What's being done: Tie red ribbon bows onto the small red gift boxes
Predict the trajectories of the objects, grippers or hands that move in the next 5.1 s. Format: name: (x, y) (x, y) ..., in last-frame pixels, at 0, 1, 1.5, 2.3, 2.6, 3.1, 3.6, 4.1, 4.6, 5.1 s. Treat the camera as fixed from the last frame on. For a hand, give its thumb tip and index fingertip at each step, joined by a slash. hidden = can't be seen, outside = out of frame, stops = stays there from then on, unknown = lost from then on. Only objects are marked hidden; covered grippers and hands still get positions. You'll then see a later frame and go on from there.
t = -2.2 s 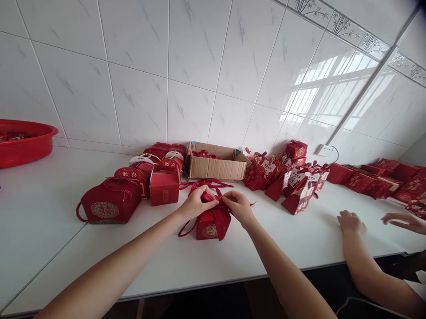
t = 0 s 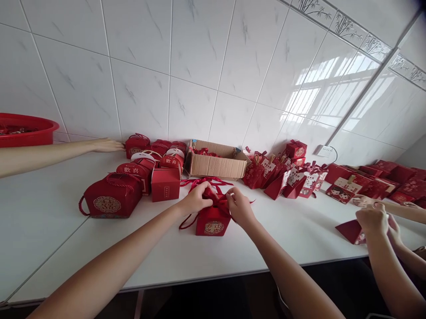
red gift box with gold emblem: (213, 220) (213, 223) (214, 223) (213, 225) (214, 224) (214, 224) (214, 224) (214, 225) (215, 225) (243, 232)
red ribbon bow: (218, 198) (223, 200) (222, 201) (222, 202) (219, 202) (219, 204) (215, 199) (218, 200) (219, 204) (245, 214)
left hand: (213, 203)/(213, 195) (223, 204)/(214, 195) (224, 202)/(214, 196) (224, 206)/(215, 198) (210, 185)/(212, 198) (214, 192)/(217, 197) (215, 189)/(215, 197) (222, 191)/(210, 198) (198, 188)/(202, 194) (199, 207)/(200, 205)
right hand: (227, 194)/(227, 198) (229, 191)/(232, 196) (228, 193)/(234, 205) (229, 191)/(235, 203) (231, 208)/(233, 216) (238, 232)/(227, 230) (215, 200)/(217, 202) (218, 208)/(220, 210) (236, 232)/(236, 196) (247, 242)/(250, 212)

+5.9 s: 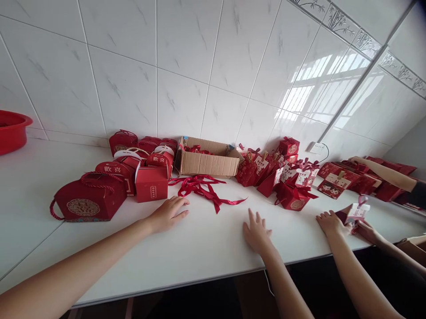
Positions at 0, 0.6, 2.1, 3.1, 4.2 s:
red satin ribbon: (223, 201) (192, 222) (211, 191) (220, 226) (218, 229)
bunch of loose red ribbons: (196, 185) (196, 185) (188, 188) (203, 178) (199, 180)
left hand: (188, 211)/(189, 207) (187, 212)/(190, 195) (176, 195)/(175, 194) (199, 184)/(201, 184) (135, 206)/(128, 200)
right hand: (247, 223)/(249, 210) (183, 210)/(193, 211) (261, 187)/(261, 190) (256, 185)/(256, 186) (253, 186)/(252, 188)

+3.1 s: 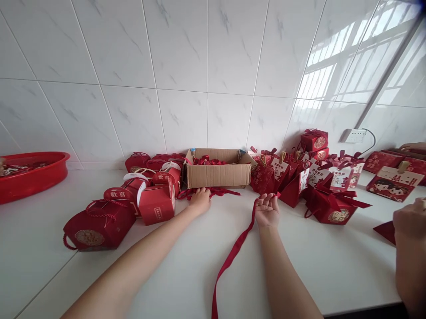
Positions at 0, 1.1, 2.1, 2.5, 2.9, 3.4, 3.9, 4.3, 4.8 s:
red gift box with rope handle: (99, 226) (96, 223) (110, 224) (107, 249) (178, 247) (193, 223) (197, 223) stops
red satin ribbon: (236, 246) (236, 250) (236, 249) (236, 249) (235, 251) (236, 227) (226, 183) (229, 207) (229, 205)
left hand: (208, 198)/(211, 197) (132, 235)/(125, 230) (113, 223)/(73, 214) (98, 257)/(50, 238) (164, 265)/(158, 215) (181, 221)/(190, 198) (188, 211)/(194, 205) (189, 214)/(203, 201) (189, 213)/(199, 203)
right hand: (274, 194)/(274, 196) (271, 196)/(270, 198) (272, 199)/(271, 201) (270, 199)/(269, 201) (269, 197)/(266, 200) (259, 165)/(255, 171) (216, 163)/(217, 170) (211, 196)/(227, 201) (210, 189)/(222, 199)

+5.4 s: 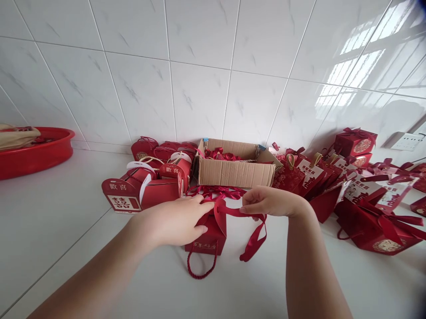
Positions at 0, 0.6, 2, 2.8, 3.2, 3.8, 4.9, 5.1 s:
red satin ribbon: (253, 222) (250, 231) (240, 259) (294, 217) (228, 218) (226, 223) (237, 230) (234, 226)
left hand: (204, 226)/(217, 201) (212, 212)/(211, 210) (219, 188)/(222, 194) (206, 204)/(204, 207) (197, 200)/(209, 192) (195, 201)/(211, 195) (208, 193)/(200, 202) (204, 188)/(195, 194)
right hand: (241, 212)/(254, 217) (237, 217)/(251, 222) (218, 205)/(214, 201) unknown

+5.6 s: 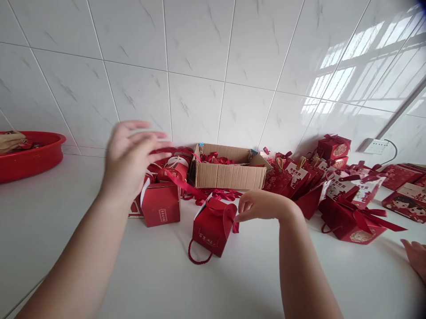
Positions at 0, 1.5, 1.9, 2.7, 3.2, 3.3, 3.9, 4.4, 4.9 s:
red gift box with rope handle: (213, 226) (213, 226) (213, 226) (213, 226) (209, 240) (208, 241) (211, 246) stops
red satin ribbon: (186, 186) (235, 205) (240, 200) (237, 187) (243, 196) (242, 195) (243, 197) (242, 192) (243, 190)
left hand: (158, 139)/(149, 128) (197, 210)/(182, 207) (198, 181)/(193, 186) (185, 144)/(192, 156) (198, 162)/(198, 148) (198, 161)/(199, 152) (191, 152)/(195, 147) (185, 150)/(183, 148) (184, 151)/(196, 153)
right hand: (237, 222)/(242, 218) (249, 207)/(264, 205) (257, 188)/(267, 200) (282, 154)/(257, 157) (269, 165)/(269, 155) (271, 164)/(273, 155) (273, 163)/(276, 157) (265, 163)/(267, 152) (265, 163)/(265, 150)

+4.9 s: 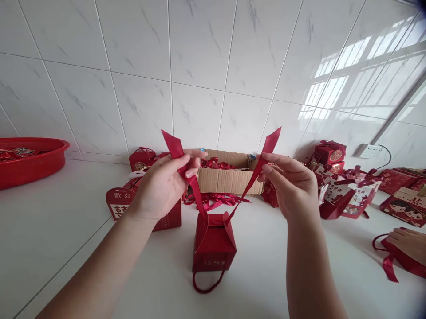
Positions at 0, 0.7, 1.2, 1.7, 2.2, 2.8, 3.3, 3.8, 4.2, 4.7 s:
red satin ribbon: (244, 193) (249, 193) (252, 187) (250, 188) (250, 194) (251, 195) (251, 193) (240, 167) (236, 174) (242, 179)
left hand: (190, 158)/(201, 160) (210, 153)/(201, 146) (215, 151)/(209, 151) (213, 151)/(205, 151) (214, 150)/(208, 153) (210, 148)/(203, 152) (214, 152)/(207, 156) (240, 175)/(232, 174) (240, 184)/(228, 176) (238, 183)/(228, 185)
right hand: (264, 169)/(264, 156) (269, 165)/(273, 152) (266, 168)/(272, 148) (266, 169)/(269, 149) (268, 168)/(273, 147) (272, 166)/(277, 147) (269, 166)/(274, 149) (245, 174)/(245, 164) (240, 183)/(232, 176) (240, 184)/(230, 187)

